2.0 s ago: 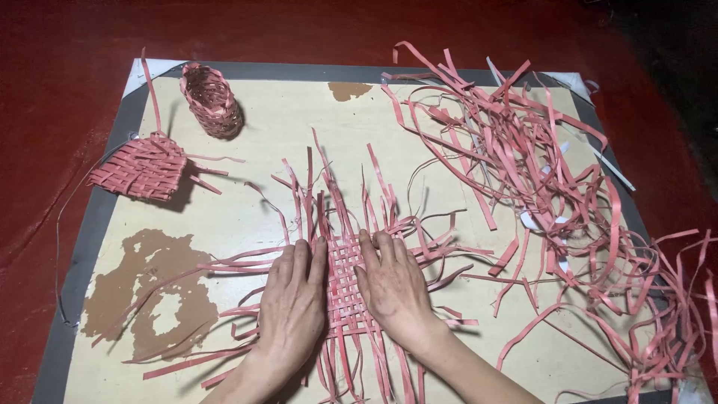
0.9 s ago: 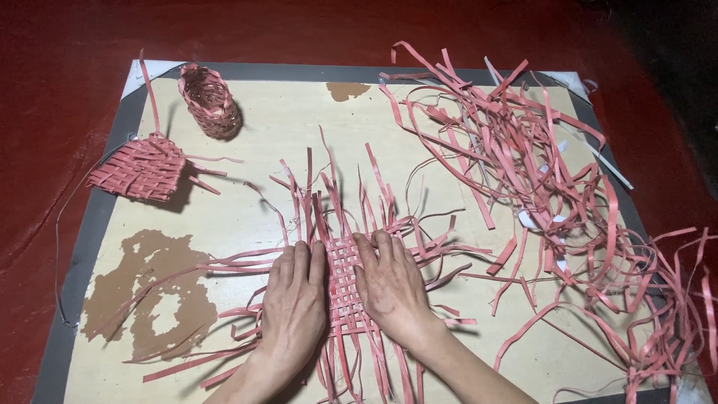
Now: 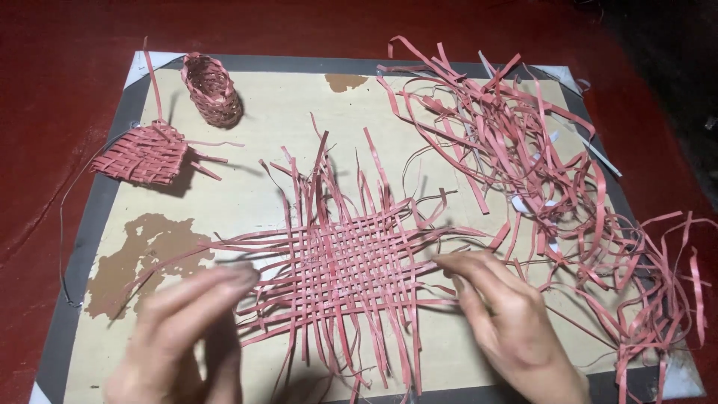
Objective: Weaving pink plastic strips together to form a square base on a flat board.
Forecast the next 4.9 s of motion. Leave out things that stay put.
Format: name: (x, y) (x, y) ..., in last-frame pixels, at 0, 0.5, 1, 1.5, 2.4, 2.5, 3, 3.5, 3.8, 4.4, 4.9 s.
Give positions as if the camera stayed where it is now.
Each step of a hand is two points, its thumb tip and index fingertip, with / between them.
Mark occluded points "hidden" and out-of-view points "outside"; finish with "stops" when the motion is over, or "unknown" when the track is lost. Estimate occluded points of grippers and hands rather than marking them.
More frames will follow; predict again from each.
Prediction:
left hand: (223, 311)/(246, 279) (392, 270)/(404, 240) (390, 259)/(403, 233) (386, 262)/(400, 230) (387, 264)/(398, 230) (387, 265)/(398, 231) (386, 262)/(400, 231) (288, 274)/(324, 236) (353, 312)/(377, 263) (396, 276)/(408, 240) (397, 275)/(405, 238)
right hand: (461, 283)/(435, 259) (413, 298)/(418, 270) (414, 302)/(417, 268) (419, 303)/(407, 263) (424, 301)/(405, 267) (424, 302)/(405, 266) (425, 312)/(421, 270) (439, 326)/(434, 303) (423, 303)/(424, 274) (412, 299)/(411, 268) (414, 300)/(410, 267)

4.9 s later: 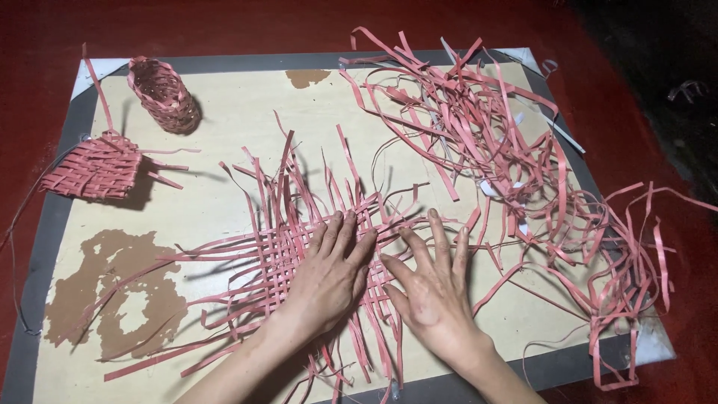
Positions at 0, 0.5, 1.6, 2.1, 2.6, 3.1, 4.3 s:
pink plastic strip: (386, 265) (385, 265) (385, 282) (387, 282) (387, 282) (388, 287) (385, 278)
left hand: (370, 266)/(376, 229) (383, 274)/(374, 227) (383, 275)/(373, 229) (384, 276)/(375, 229) (383, 276)/(374, 229) (384, 275)/(375, 229) (376, 272)/(368, 226)
right hand: (388, 289)/(381, 257) (387, 297)/(383, 257) (400, 324)/(392, 312) (418, 345)/(389, 324) (399, 326)/(395, 309) (391, 312)/(398, 320) (392, 338)/(384, 282)

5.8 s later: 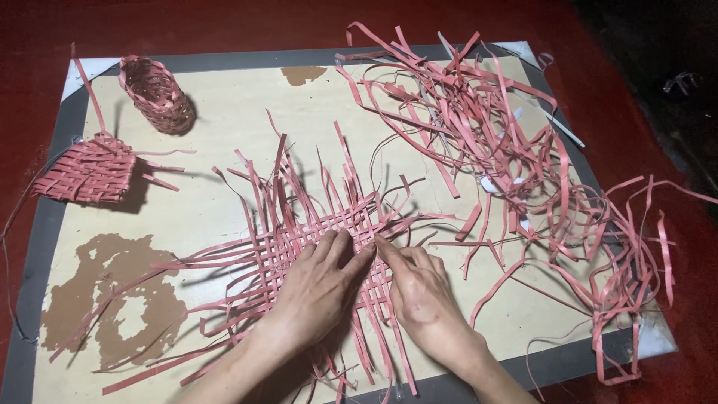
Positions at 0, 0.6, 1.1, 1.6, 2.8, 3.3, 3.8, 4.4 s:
left hand: (352, 279)/(372, 242) (348, 280)/(370, 243) (355, 292)/(370, 261) (362, 323)/(366, 267) (352, 293)/(371, 266) (362, 338)/(368, 280) (361, 315)/(381, 289) (351, 312)/(373, 286)
right hand: (398, 286)/(378, 236) (391, 289)/(372, 246) (479, 169)/(470, 168) (469, 156)/(475, 167) (505, 114)/(502, 95) (596, 211)/(605, 171) (632, 128)/(626, 117) (629, 225)/(633, 214)

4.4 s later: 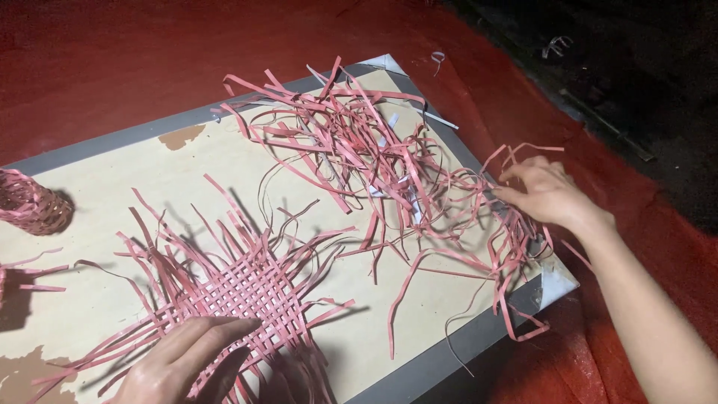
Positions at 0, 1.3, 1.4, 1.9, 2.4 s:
long pink plastic strip: (518, 202) (406, 94) (400, 143) (374, 181) (291, 137)
left hand: (240, 357)/(258, 325) (424, 236)/(399, 168) (409, 192)/(410, 171) (339, 153)/(350, 154) (179, 98)/(237, 107)
right hand: (494, 192)/(500, 180) (361, 66)/(370, 85) (359, 69)/(369, 90) (429, 239)/(415, 176) (451, 150)/(433, 156)

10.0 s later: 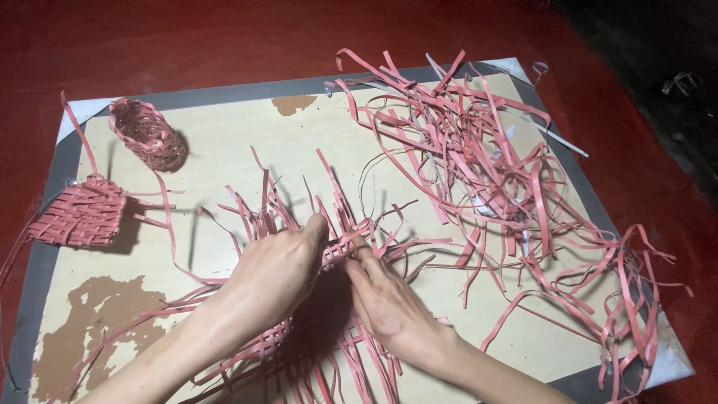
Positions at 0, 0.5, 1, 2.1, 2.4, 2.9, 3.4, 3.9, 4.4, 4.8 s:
long pink plastic strip: (208, 281) (217, 279) (207, 280) (210, 261) (210, 276) (212, 265) (215, 274) (209, 272) stops
left hand: (300, 254)/(311, 247) (310, 241)/(319, 236) (309, 227)/(313, 216) (323, 197)/(336, 182) (326, 186)/(332, 181) (326, 176)/(337, 171) (342, 188)/(353, 182) (343, 210)/(353, 214) (345, 224)/(352, 213) (340, 230)/(342, 225)
right hand: (358, 291)/(346, 266) (379, 300)/(354, 274) (355, 289)/(345, 249) (363, 303)/(357, 305) (350, 288)/(336, 255) (339, 292)/(334, 254) (342, 296)/(348, 299) (342, 287)/(338, 260) (335, 288)/(333, 255) (338, 289)/(335, 262)

